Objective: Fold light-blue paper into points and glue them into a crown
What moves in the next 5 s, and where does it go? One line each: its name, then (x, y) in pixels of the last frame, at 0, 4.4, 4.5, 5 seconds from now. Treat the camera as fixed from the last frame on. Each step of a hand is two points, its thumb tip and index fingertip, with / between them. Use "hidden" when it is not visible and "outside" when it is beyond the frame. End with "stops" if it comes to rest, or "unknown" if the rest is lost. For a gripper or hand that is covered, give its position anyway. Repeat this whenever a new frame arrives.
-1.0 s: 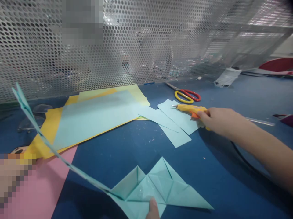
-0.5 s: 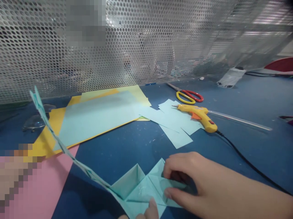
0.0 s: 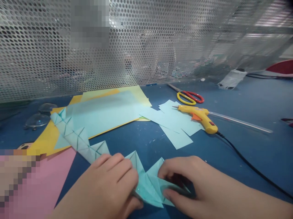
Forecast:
yellow hot glue gun: (198, 116) (197, 113) (198, 110) (207, 97)
folded light-blue paper crown strip: (135, 173) hidden (143, 157) (139, 160)
right hand: (173, 190)/(165, 191) (198, 116)/(207, 120) (198, 114)/(203, 118) (198, 107)/(198, 114)

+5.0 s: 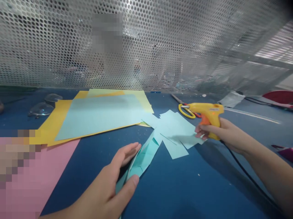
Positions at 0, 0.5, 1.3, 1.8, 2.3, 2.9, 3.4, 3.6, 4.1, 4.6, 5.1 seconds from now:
yellow hot glue gun: (208, 113) (185, 140) (176, 156) (180, 157) (180, 159) (181, 158) (177, 153) (177, 157) (180, 159) (180, 160) (174, 156)
left hand: (137, 169)/(138, 146) (137, 173)/(138, 146) (134, 180)/(138, 148) (139, 182)/(141, 145) (128, 187)/(142, 149) (130, 185)/(140, 148) (130, 185)/(139, 148) (132, 185)/(140, 147) (134, 181)/(140, 147) stops
right hand: (199, 122)/(198, 128) (179, 152)/(182, 152) (174, 156)/(181, 158) (175, 154)/(185, 157) (174, 154)/(184, 158) (174, 151)/(183, 156) (173, 150)/(183, 154) (174, 151)/(182, 155) (172, 153)/(182, 158) (173, 151)/(182, 157) (174, 150)/(179, 156)

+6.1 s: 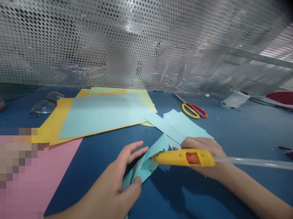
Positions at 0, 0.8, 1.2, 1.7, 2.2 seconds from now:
yellow hot glue gun: (186, 158) (191, 128) (210, 119) (209, 122) (205, 127)
folded light-blue paper crown strip: (144, 168) (146, 165) (148, 167) (147, 168) (149, 173)
left hand: (138, 173)/(142, 145) (142, 173)/(141, 145) (142, 174)/(148, 154) (137, 180)/(148, 161) (141, 182)/(150, 165)
right hand: (176, 149)/(187, 156) (183, 136)/(188, 144) (201, 116)/(202, 131) (201, 121)/(214, 138) (192, 132)/(188, 123)

